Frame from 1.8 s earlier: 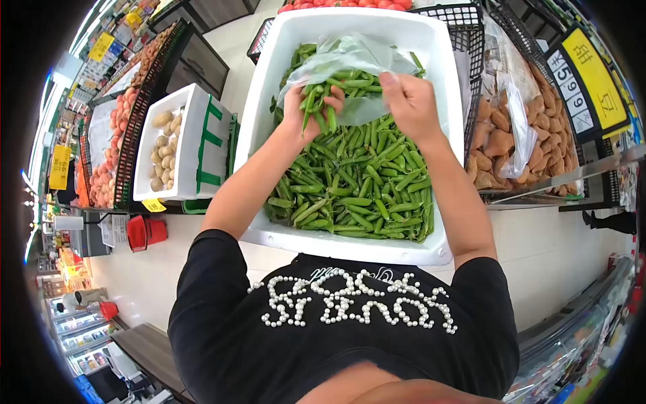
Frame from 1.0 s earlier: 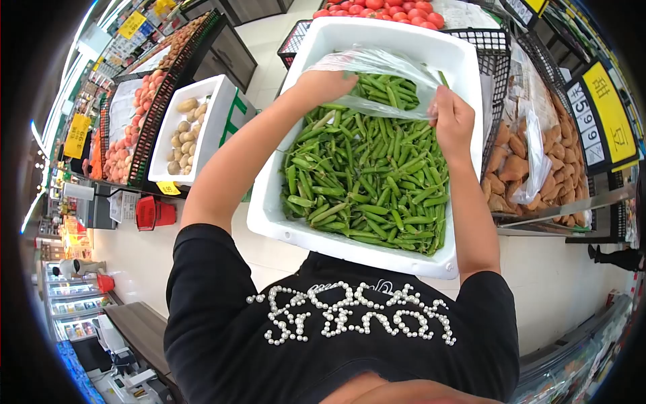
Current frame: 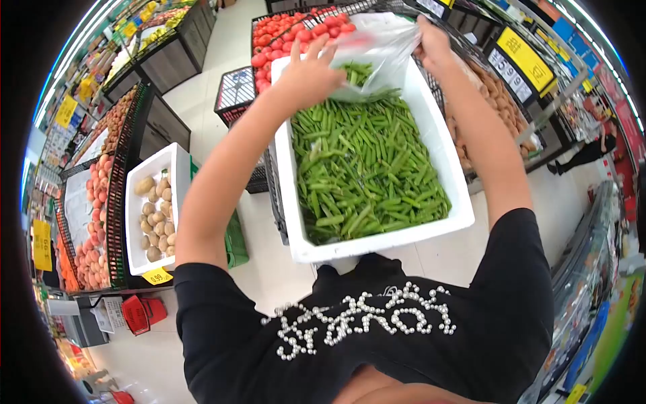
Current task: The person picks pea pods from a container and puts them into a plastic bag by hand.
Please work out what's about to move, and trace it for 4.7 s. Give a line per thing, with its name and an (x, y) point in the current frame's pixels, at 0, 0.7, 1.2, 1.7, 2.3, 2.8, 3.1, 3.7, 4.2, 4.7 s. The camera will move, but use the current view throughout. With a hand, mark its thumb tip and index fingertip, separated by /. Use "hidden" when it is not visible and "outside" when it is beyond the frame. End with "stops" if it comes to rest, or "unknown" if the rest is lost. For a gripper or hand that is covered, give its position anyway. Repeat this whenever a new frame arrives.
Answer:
clear plastic bag: (371, 63) (378, 123) (379, 122) (363, 127) (349, 132) (353, 126) (361, 124) (366, 113) (363, 106) (365, 116)
handful of green pea pods: hidden hidden hidden hidden hidden (335, 213) (341, 201) (363, 168) (357, 100) hidden
left hand: (334, 80)/(334, 75) (344, 145)/(336, 134) (349, 94)/(343, 95) (320, 103)/(315, 103) (323, 101)/(318, 100) (351, 113)/(346, 110) (343, 107)/(336, 106) (351, 113)/(347, 114) (343, 108)/(344, 108) (340, 108)/(347, 108)
right hand: (418, 16)/(416, 30) (412, 235)/(413, 229) (416, 226)/(410, 219) (355, 215)/(340, 199) (334, 210)/(319, 189) (340, 220)/(321, 198) (349, 210)/(332, 190) (369, 177)/(350, 157) (353, 89)/(351, 88) (362, 77)/(363, 72)

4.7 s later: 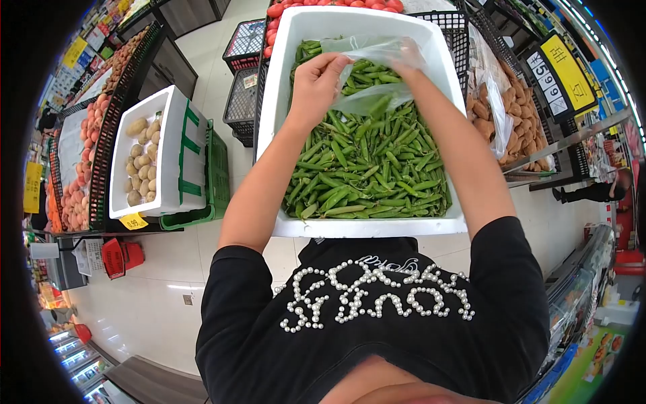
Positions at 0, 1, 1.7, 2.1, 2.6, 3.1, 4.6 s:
handful of green pea pods: hidden hidden hidden (329, 184) (327, 190) (350, 160) hidden
left hand: (344, 60)/(353, 62) (352, 63)/(350, 62) (349, 58)/(350, 58) (346, 58)/(348, 58) (343, 57)/(342, 58) (347, 60)/(343, 60) (336, 59)/(337, 60)
right hand: (381, 37)/(384, 33) (311, 186)/(301, 146) (349, 210)/(317, 167) (340, 205)/(317, 167) (334, 204)/(317, 176) (355, 176)/(335, 160) (343, 216)/(316, 185)

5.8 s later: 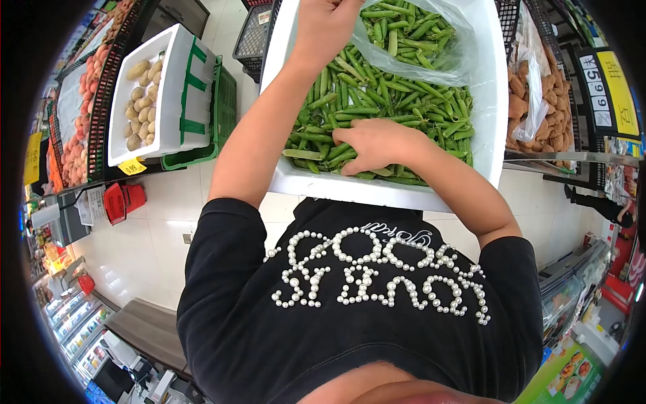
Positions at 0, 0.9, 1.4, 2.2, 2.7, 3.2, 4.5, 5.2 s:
handful of green pea pods: (338, 155) (344, 155) (357, 152) (355, 162) (364, 136) (424, 73) hidden hidden
right hand: (351, 172)/(347, 146) (358, 175)/(338, 144) (371, 170)/(342, 141) (373, 182)/(343, 148) (382, 156)/(348, 118) (443, 83)/(393, 43) (312, 143)/(303, 98) (307, 165)/(303, 120)

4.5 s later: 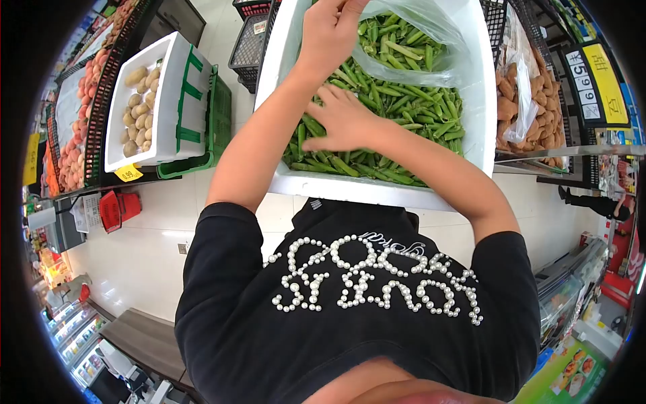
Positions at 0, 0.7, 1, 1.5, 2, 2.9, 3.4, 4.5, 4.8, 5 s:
clear plastic bag: (406, 42) (403, 42) (406, 41) (407, 41) (402, 43) (411, 29) (404, 32) (413, 46) stops
handful of green pea pods: hidden hidden (295, 147) (296, 142) (345, 115) (401, 85) (389, 29) hidden hidden hidden
right hand: (307, 145)/(298, 102) (301, 167)/(298, 124) (300, 165)/(293, 125) (302, 159)/(294, 125) (358, 123)/(346, 87) (413, 100)/(368, 67) outside (358, 160)/(343, 134) (367, 167)/(358, 143) (366, 166)/(355, 144)

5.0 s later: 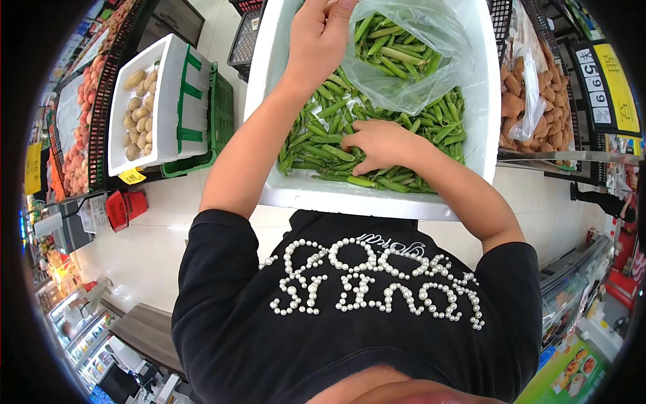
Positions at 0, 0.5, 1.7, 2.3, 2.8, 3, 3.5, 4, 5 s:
clear plastic bag: (406, 53) (405, 52) (398, 44) (396, 57) (394, 62) (390, 57) (388, 55) (391, 48) (389, 37)
handful of green pea pods: (353, 157) (351, 162) (362, 36) hidden hidden hidden hidden hidden hidden
handful of green pea pods: hidden hidden hidden hidden hidden hidden (400, 175) (402, 171) (355, 20)
left hand: outside/(349, 2) outside/(349, 3) outside (353, 8)/(351, 9) (354, 5)/(350, 5) (355, 4)/(351, 4) (350, 3)/(349, 3) (352, 2)/(349, 1) outside
right hand: (361, 173)/(350, 149) (367, 170)/(347, 158) (352, 37)/(344, 12) (373, 173)/(364, 144) (409, 188)/(388, 160) (418, 189)/(388, 161) (418, 183)/(391, 160) (419, 184)/(395, 158) (364, 15)/outside

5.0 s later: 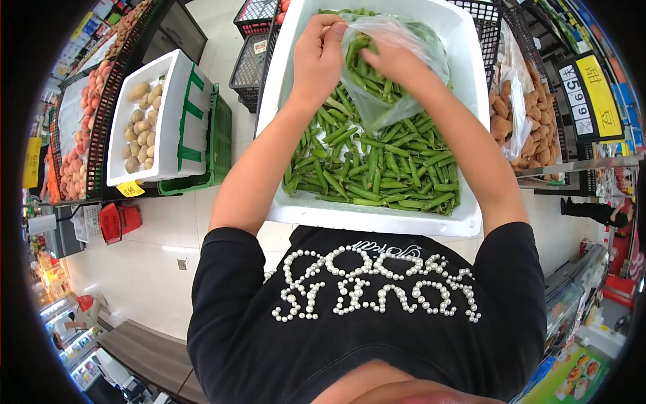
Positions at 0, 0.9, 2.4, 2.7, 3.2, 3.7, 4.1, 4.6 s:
small bunch of green pea pods: hidden hidden (361, 183) (392, 158) (413, 61) hidden hidden hidden
single green pea pod: hidden hidden hidden hidden hidden (385, 123) (372, 114) (377, 120)
left hand: (342, 25)/(342, 24) (356, 32)/(355, 31) (356, 33)/(355, 35) (357, 33)/(353, 32) (358, 35)/(356, 34) (363, 34)/(361, 33) (360, 35)/(358, 36) (364, 38)/(362, 39)
right hand: (369, 48)/(369, 27) (380, 202)/(362, 185) (370, 192)/(370, 182) (385, 165)/(386, 159) (413, 51)/(411, 29) (393, 134)/(398, 121) (380, 126)/(380, 114) (390, 126)/(392, 117)

